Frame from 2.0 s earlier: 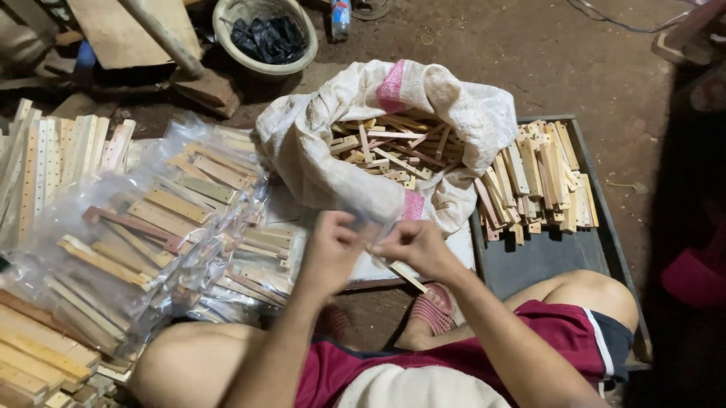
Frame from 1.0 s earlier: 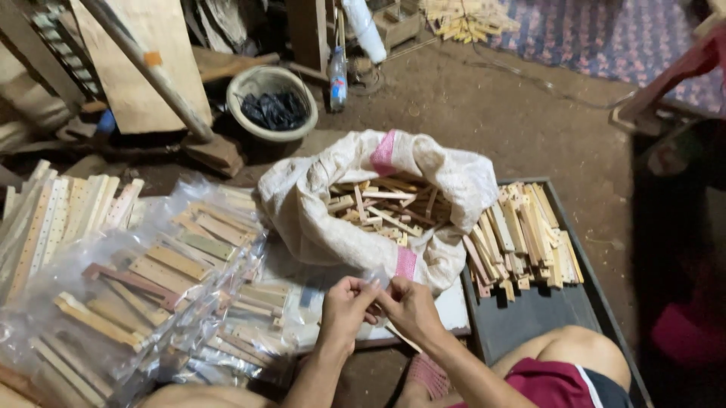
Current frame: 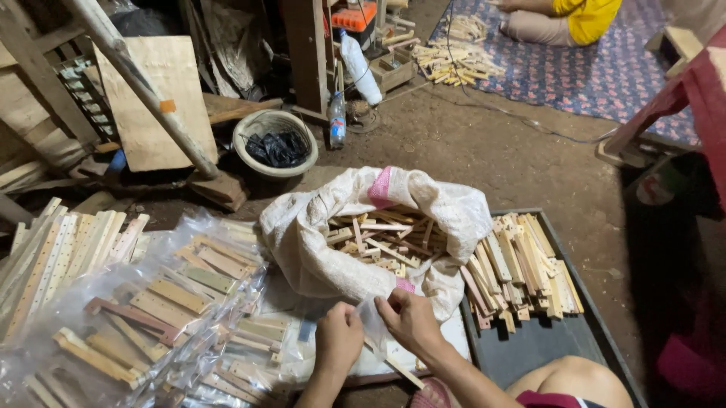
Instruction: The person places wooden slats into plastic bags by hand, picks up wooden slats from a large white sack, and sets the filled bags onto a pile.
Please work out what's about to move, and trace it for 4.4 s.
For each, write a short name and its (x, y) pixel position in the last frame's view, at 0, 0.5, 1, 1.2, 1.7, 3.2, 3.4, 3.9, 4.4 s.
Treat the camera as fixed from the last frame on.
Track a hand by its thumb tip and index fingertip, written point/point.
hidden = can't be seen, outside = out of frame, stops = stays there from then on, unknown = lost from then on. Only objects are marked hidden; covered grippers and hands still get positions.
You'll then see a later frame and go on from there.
clear plastic bag: (372, 326) (349, 309) (350, 308) (350, 307) (385, 312) (399, 310) (407, 310) (415, 300) (425, 313)
wide wooden slat: hidden hidden hidden hidden hidden hidden (498, 261) (508, 267) (438, 298)
left hand: (354, 318)/(358, 321) (332, 301)/(332, 302) (333, 304)/(333, 297) (341, 300)/(337, 293) (379, 290)/(374, 283) (383, 293)/(383, 289) (395, 292)/(392, 290) (408, 282)/(405, 280) (418, 287)/(417, 285)
right hand: (378, 301)/(388, 318) (394, 275)/(398, 286) (406, 220)/(409, 239) (472, 233)/(472, 247) (499, 266)/(513, 268) (450, 292)/(456, 297) (492, 275)/(502, 279) (522, 276)/(518, 281) (454, 291)/(449, 286)

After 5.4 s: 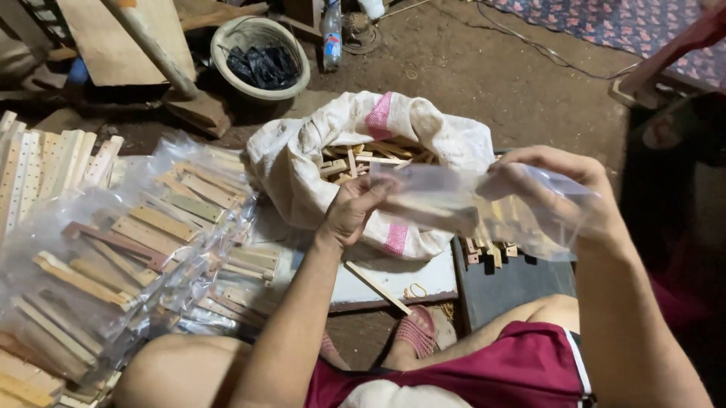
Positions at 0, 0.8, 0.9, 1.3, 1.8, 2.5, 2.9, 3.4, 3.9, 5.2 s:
clear plastic bag: (476, 202) (426, 234) (431, 238) (430, 238) (410, 237) (390, 228) (382, 239) (396, 238) (375, 235) (387, 243)
thin wooden slat: hidden hidden hidden hidden hidden (446, 174) (490, 195) (401, 240) hidden hidden
left hand: (391, 191)/(393, 188) (417, 230)/(410, 222) (421, 229)/(417, 230) (416, 224)/(414, 225) (399, 217)/(402, 212) (373, 211)/(376, 207) (368, 220)/(369, 216) (386, 219)/(395, 217) (361, 221)/(364, 214) (375, 222)/(383, 220)
right hand: (510, 179)/(501, 169) (433, 214)/(432, 215) (434, 219)/(435, 221) (455, 222)/(451, 223) (427, 173)/(433, 175) (440, 195)/(439, 210) (574, 218)/(566, 222) (399, 242)/(406, 243) (414, 172)/(417, 178) (406, 208)/(402, 249)

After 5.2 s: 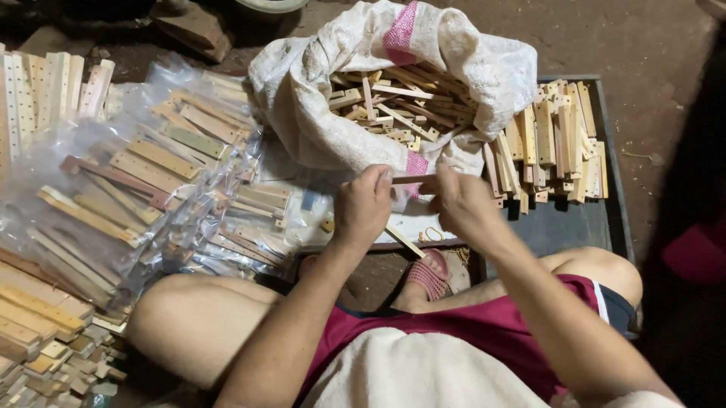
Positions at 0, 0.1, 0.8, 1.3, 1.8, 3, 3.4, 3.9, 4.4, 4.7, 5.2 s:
clear plastic bag: (402, 198) (401, 204) (425, 159) (441, 126) (414, 139) (373, 128) (375, 146) (239, 148) (22, 232) (44, 255) (80, 247)
left hand: (389, 175)/(397, 173) (397, 179)/(403, 175) (416, 157)/(410, 140) (363, 164)/(371, 161) (376, 200)/(378, 172) (362, 116)/(386, 122) (349, 120)/(373, 132) (277, 166)/(269, 155) (56, 223)/(55, 230) (84, 244)/(59, 247) (285, 176)/(282, 175)
right hand: (425, 160)/(418, 205) (395, 174)/(390, 201) (382, 170)/(398, 139) (465, 93)/(446, 102) (442, 73)/(431, 74) (397, 116)/(407, 68) (441, 66)/(442, 98) (291, 212)/(297, 197) (95, 271)/(102, 249) (105, 266)/(102, 257) (352, 217)/(348, 200)

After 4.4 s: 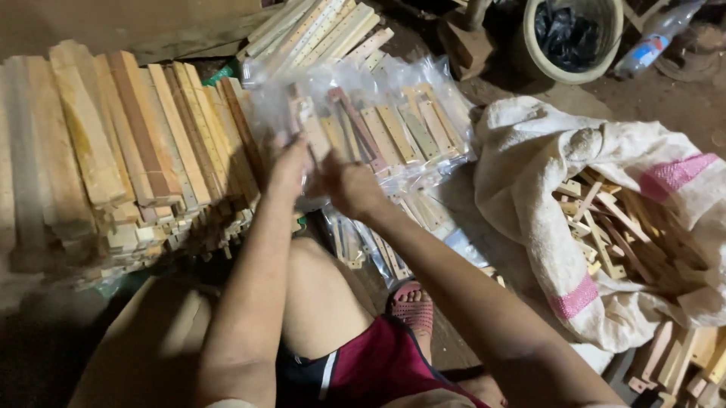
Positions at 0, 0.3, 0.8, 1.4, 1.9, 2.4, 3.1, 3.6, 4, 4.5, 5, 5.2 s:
clear plastic bag: (297, 125) (272, 143) (288, 154) stops
clear plastic bag: hidden hidden hidden (503, 273) (598, 312) (655, 297) (606, 287) (614, 335) (621, 329) (625, 335) (646, 335) (644, 334)
left hand: (307, 130)/(293, 130) (298, 153)/(278, 141) (505, 222)/(485, 213) (515, 257)/(505, 249) (562, 240)/(604, 304) (699, 253)/(710, 246) (541, 221)/(502, 187) (618, 300)/(628, 288) (679, 317)/(621, 287) (627, 306)/(617, 303) (657, 307)/(650, 295) (654, 307)/(650, 296)
right hand: (315, 186)/(323, 172) (322, 188)/(320, 177) (497, 284)/(504, 267) (547, 277)/(543, 279) (669, 311)/(647, 327) (579, 375)/(579, 383) (717, 325)/(695, 330) (632, 303)/(642, 328) (633, 295)/(649, 301) (631, 320)/(645, 299) (658, 359)/(682, 367) (654, 363)/(671, 375)

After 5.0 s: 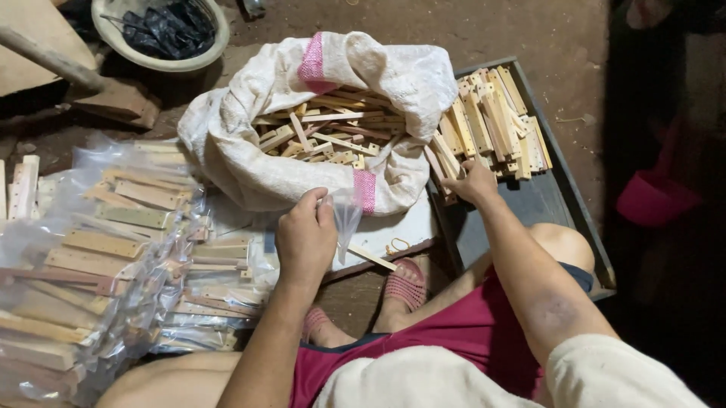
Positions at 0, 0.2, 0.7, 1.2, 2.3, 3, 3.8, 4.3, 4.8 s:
clear plastic bag: (345, 223) (346, 222) (355, 219) (377, 210) (367, 202) (380, 201) (388, 178) (315, 234) (301, 242)
wide wooden slat: (445, 156) (444, 160) (457, 142) hidden hidden hidden hidden hidden hidden
left hand: (325, 202)/(326, 193) (328, 203)/(328, 192) (344, 200)/(345, 194) (365, 193)/(369, 188) (348, 194)/(348, 187) (360, 196)/(362, 198) (280, 195)/(286, 193) (341, 244)/(287, 205) (288, 243)/(294, 234)
right hand: (443, 181)/(462, 168) (444, 185)/(460, 180) (491, 146)/(487, 152) (385, 214)/(397, 223) (491, 155)/(489, 152) (359, 204)/(378, 168) (459, 139)/(453, 118) (305, 203)/(311, 204) (292, 219)/(294, 218)

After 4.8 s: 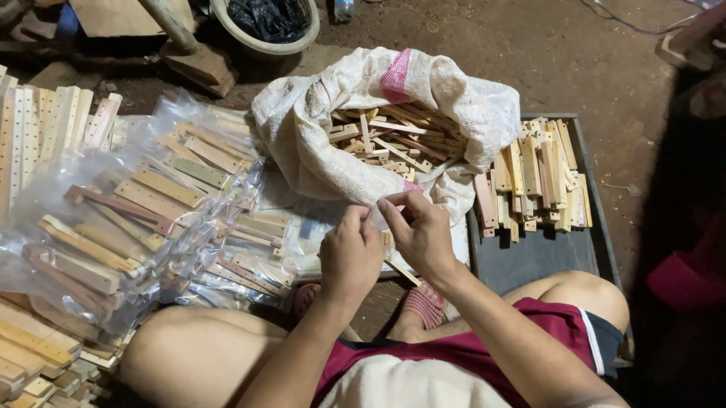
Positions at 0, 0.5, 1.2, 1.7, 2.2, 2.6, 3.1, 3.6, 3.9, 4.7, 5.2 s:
clear plastic bag: (380, 227) (358, 224) (352, 215) (363, 208) (369, 220) (376, 227) (381, 202) (377, 200) (368, 194) (358, 208) (385, 203)
pinkish thin wooden slat: (365, 133) (365, 133) (389, 128) (417, 118) (446, 208) (380, 215) hidden hidden hidden hidden hidden
thin wooden slat: hidden hidden hidden hidden hidden hidden hidden hidden (418, 153) (404, 193) (387, 206)
left hand: (368, 224)/(373, 218) (342, 210)/(343, 203) (337, 195)/(341, 191) (346, 191)/(349, 188) (352, 202)/(353, 194) (376, 204)/(378, 200) (370, 194)/(374, 187) (363, 192)/(367, 189) (354, 183)/(357, 180) (346, 195)/(350, 186) (379, 194)/(384, 188)
right hand: (378, 203)/(379, 203) (381, 164)/(374, 178) (394, 148)/(394, 149) (446, 139)/(438, 151) (530, 226)/(506, 243) (379, 223)/(388, 234) (420, 156)/(422, 157) (435, 148)/(433, 141) (445, 161)/(450, 161) (459, 201)/(460, 193) (391, 215)/(392, 209)

